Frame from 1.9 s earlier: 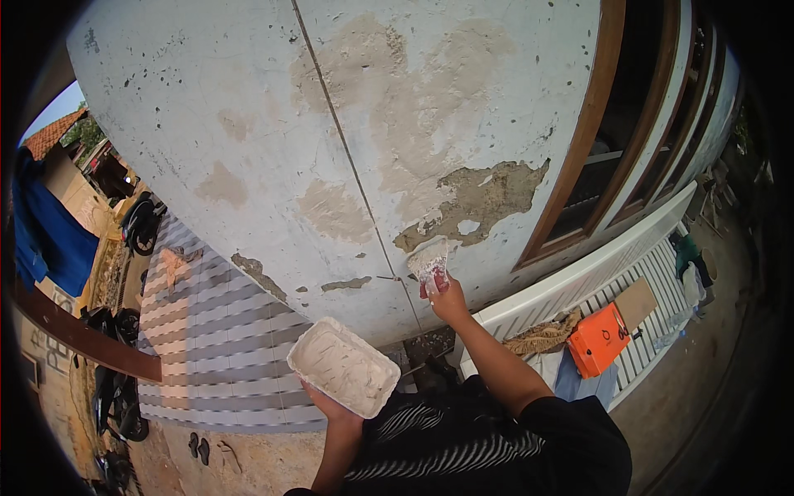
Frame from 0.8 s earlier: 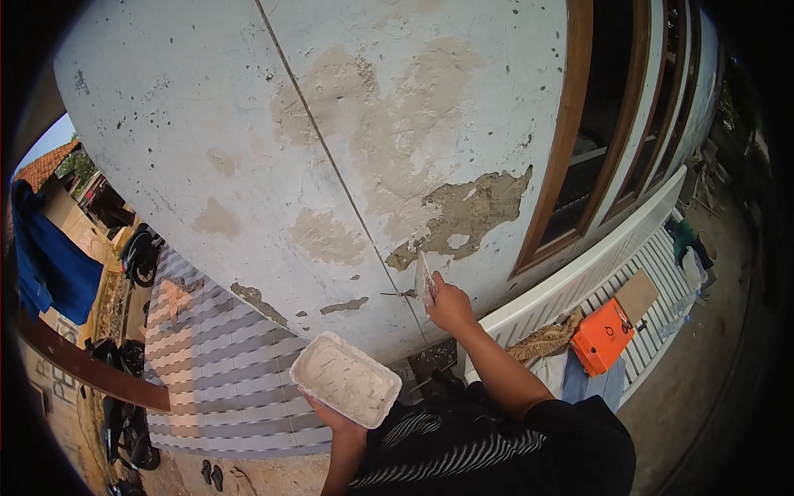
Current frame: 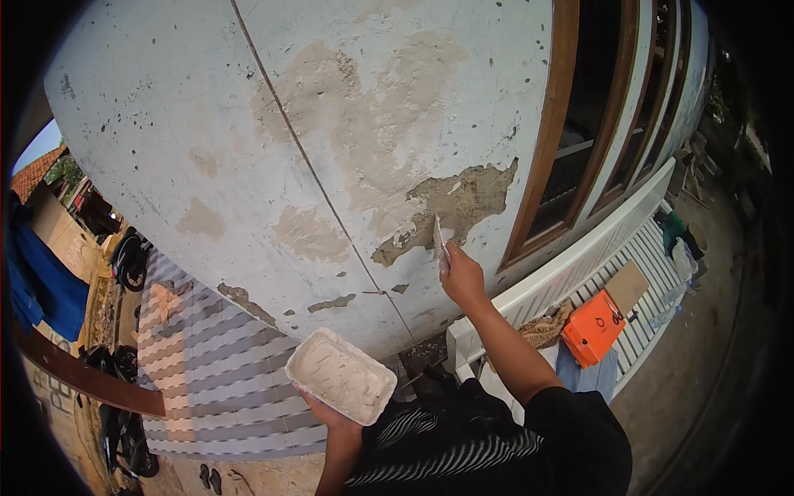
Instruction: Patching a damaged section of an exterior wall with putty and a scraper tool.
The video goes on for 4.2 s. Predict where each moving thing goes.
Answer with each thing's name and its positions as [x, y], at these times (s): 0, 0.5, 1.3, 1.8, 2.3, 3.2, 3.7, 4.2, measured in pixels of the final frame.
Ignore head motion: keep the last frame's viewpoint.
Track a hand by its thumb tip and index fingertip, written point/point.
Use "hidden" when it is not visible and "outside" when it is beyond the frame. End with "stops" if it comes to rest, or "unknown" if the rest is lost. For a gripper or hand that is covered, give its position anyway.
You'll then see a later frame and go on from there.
white rectangular putty tub: [336, 380] [341, 377] [343, 377] [343, 380] [357, 374] [352, 371] [355, 348] hidden
red-handled putty scraper: [442, 246] [444, 242] [453, 236] [482, 213] [498, 200] [473, 219] [462, 219] [459, 221]
right hand: [448, 258]/[451, 251] [450, 257]/[454, 246] [461, 249]/[464, 241] [482, 229]/[488, 220] [497, 217]/[501, 211] [479, 229]/[484, 220] [471, 234]/[474, 220] [463, 239]/[468, 222]

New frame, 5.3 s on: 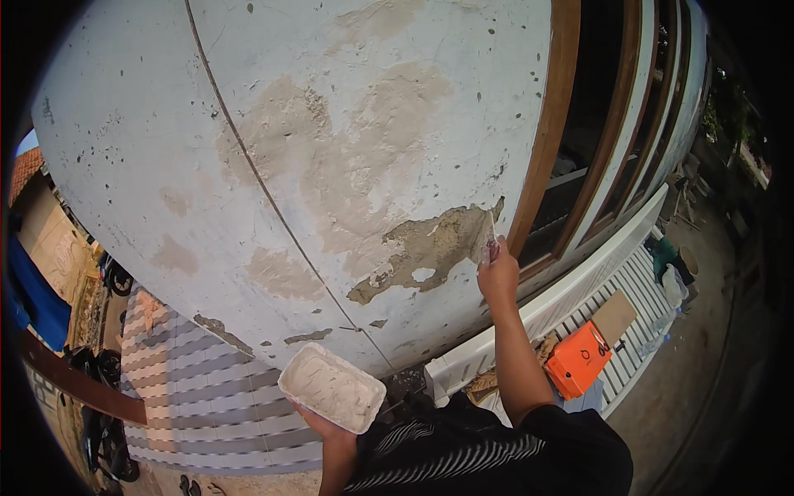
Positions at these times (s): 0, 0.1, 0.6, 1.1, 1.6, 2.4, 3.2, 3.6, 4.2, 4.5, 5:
red-handled putty scraper: [488, 241] [443, 253] [453, 264] [481, 237] [442, 257] [458, 252] [454, 264] [465, 256] [453, 256] [455, 246] [413, 293]
right hand: [478, 258]/[489, 245] [453, 265]/[460, 251] [461, 269]/[465, 259] [472, 253]/[479, 248] [455, 266]/[457, 257] [456, 266]/[459, 254] [459, 275]/[461, 263] [466, 271]/[467, 258] [461, 269]/[464, 257] [454, 262]/[459, 253] [429, 304]/[431, 295]

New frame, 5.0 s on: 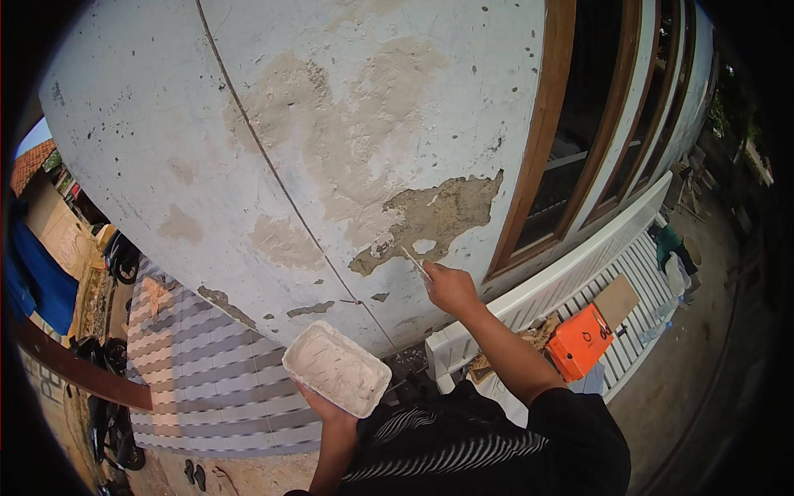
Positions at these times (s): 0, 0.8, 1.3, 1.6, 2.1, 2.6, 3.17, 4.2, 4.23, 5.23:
white rectangular putty tub: [336, 368] [334, 391] [330, 378] [326, 379] hidden hidden hidden hidden hidden [327, 340]
red-handled putty scraper: [417, 264] [418, 293] [424, 303] [426, 308] [387, 330] [399, 315] [400, 293] [367, 325] [367, 325] [434, 240]
left hand: [293, 373]/[312, 344] [290, 403]/[307, 368] [284, 402]/[298, 357] [286, 414]/[295, 365] unknown
right hand: [432, 275]/[434, 266] [426, 297]/[425, 287] [437, 308]/[435, 301] [445, 309]/[441, 298] [404, 334]/[395, 317] [416, 319]/[405, 303] [412, 309]/[409, 294] [381, 332]/[369, 314] [380, 332]/[368, 314] [449, 248]/[446, 247]

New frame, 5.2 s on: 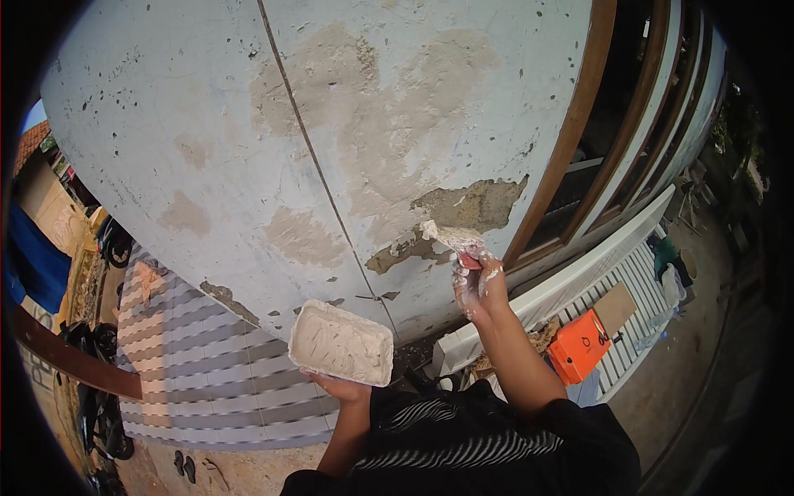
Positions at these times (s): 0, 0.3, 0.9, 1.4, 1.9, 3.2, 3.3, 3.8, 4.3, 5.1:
white rectangular putty tub: [341, 343] [340, 344] [337, 346] [340, 347] [335, 347] [340, 355] [341, 355] [340, 375] [339, 392] hidden
red-handled putty scraper: [457, 242] [452, 211] [464, 222] [465, 187] [446, 206] [423, 207] [424, 205] [461, 219] [398, 271] [446, 403]
right hand: [472, 251]/[469, 250] [468, 204]/[459, 205] [485, 225]/[480, 221] [481, 188]/[474, 183] [432, 226]/[457, 198] [417, 204]/[431, 193] [417, 194]/[425, 187] [453, 224]/[454, 222] [396, 305]/[409, 272] [453, 426]/[448, 395]

